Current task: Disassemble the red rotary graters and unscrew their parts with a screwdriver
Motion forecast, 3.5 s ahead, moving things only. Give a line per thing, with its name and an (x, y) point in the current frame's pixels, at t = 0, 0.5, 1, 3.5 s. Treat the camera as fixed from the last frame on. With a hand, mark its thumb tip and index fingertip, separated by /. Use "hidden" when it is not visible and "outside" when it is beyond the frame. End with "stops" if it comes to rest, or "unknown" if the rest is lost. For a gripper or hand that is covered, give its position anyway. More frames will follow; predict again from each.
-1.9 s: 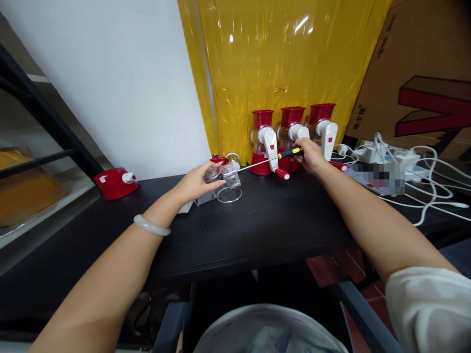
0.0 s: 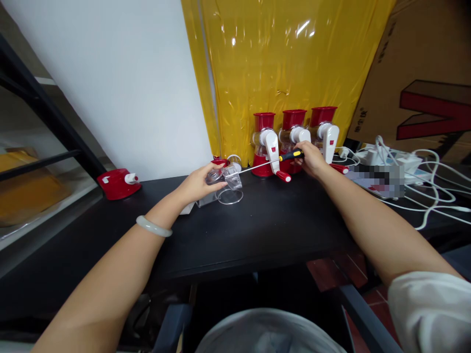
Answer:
right hand: (294, 144)/(298, 147) (296, 140)/(300, 148) (301, 136)/(299, 149) (291, 145)/(297, 149)

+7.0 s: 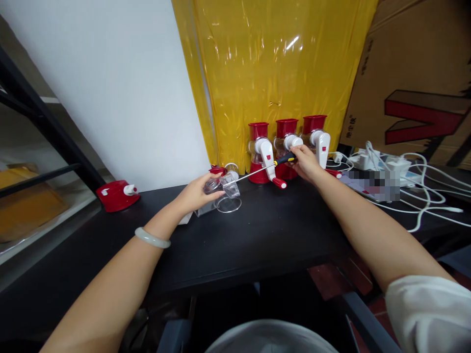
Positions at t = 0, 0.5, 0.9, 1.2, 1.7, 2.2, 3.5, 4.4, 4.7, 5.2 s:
black and yellow screwdriver: (270, 165) (271, 166) (271, 166) (272, 166) (271, 166) (271, 167) (272, 167) (274, 164) (279, 165) (279, 169)
left hand: (223, 193)/(221, 178) (224, 193)/(221, 178) (223, 194)/(221, 179) (224, 194)/(221, 179) (224, 194)/(221, 178) (223, 194)/(221, 179) (224, 194)/(221, 179) (216, 207)/(222, 176) (210, 196)/(216, 164) (215, 184)/(234, 171)

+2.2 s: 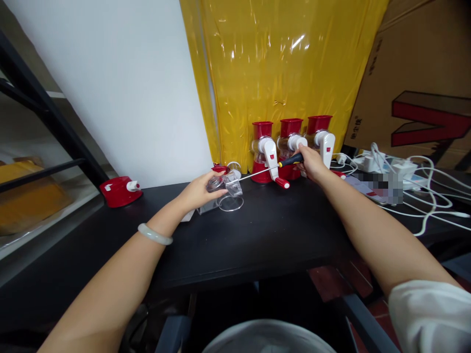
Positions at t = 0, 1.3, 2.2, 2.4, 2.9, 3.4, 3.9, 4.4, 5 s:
black and yellow screwdriver: (274, 167) (275, 166) (277, 164) (282, 164) (282, 169) (282, 174) (281, 175) (281, 173) (281, 163)
clear plastic grater housing: (224, 191) (224, 190) (225, 190) (223, 183) (227, 189) (231, 192) (235, 196) (232, 193) (212, 174)
left hand: (226, 192)/(223, 177) (226, 192)/(224, 176) (219, 205)/(225, 174) (213, 193)/(219, 162) (218, 181)/(237, 170) (226, 188)/(244, 177) (237, 191)/(256, 170) (228, 202)/(207, 167) (212, 178)/(202, 173)
right hand: (297, 142)/(298, 153) (295, 150)/(299, 153) (299, 144)/(303, 149) (304, 142)/(306, 148) unknown

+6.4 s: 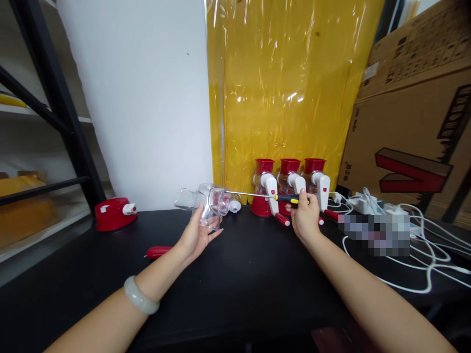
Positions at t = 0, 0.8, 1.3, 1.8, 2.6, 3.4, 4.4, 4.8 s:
clear plastic grater housing: (207, 203) (200, 202) (200, 201) (198, 201) stops
left hand: (203, 204)/(214, 209) (203, 204)/(204, 214) (206, 205)/(200, 213) (205, 205)/(196, 213) stops
right hand: (303, 189)/(302, 196) (300, 190)/(291, 198) (299, 190)/(291, 199) (294, 193)/(290, 196) (296, 190)/(287, 198) (297, 189)/(292, 197) (295, 193)/(297, 192) (294, 190)/(291, 197)

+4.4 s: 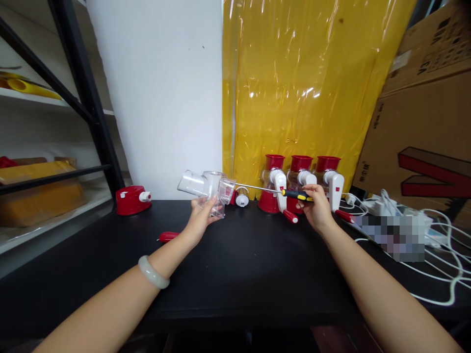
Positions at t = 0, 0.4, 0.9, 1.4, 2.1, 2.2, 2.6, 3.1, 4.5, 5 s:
right hand: (305, 189)/(307, 189) (304, 186)/(301, 193) (313, 184)/(307, 187) (303, 187)/(307, 187) (309, 186)/(305, 188) (314, 185)/(302, 189) (303, 190)/(306, 188) (311, 184)/(303, 189) (301, 191)/(304, 188) (306, 195)/(309, 187)

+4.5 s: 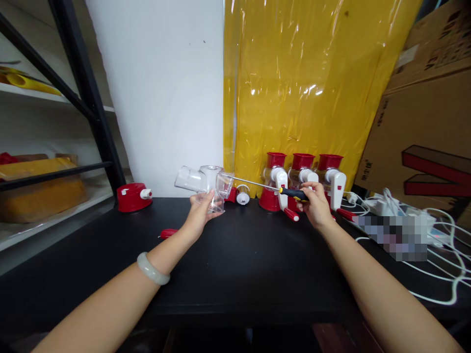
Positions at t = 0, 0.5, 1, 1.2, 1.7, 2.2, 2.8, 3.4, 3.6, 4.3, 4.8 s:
right hand: (302, 188)/(305, 185) (306, 193)/(310, 184) (297, 188)/(298, 191) (303, 192)/(307, 185) (328, 180)/(306, 186) (304, 190)/(308, 185) unknown

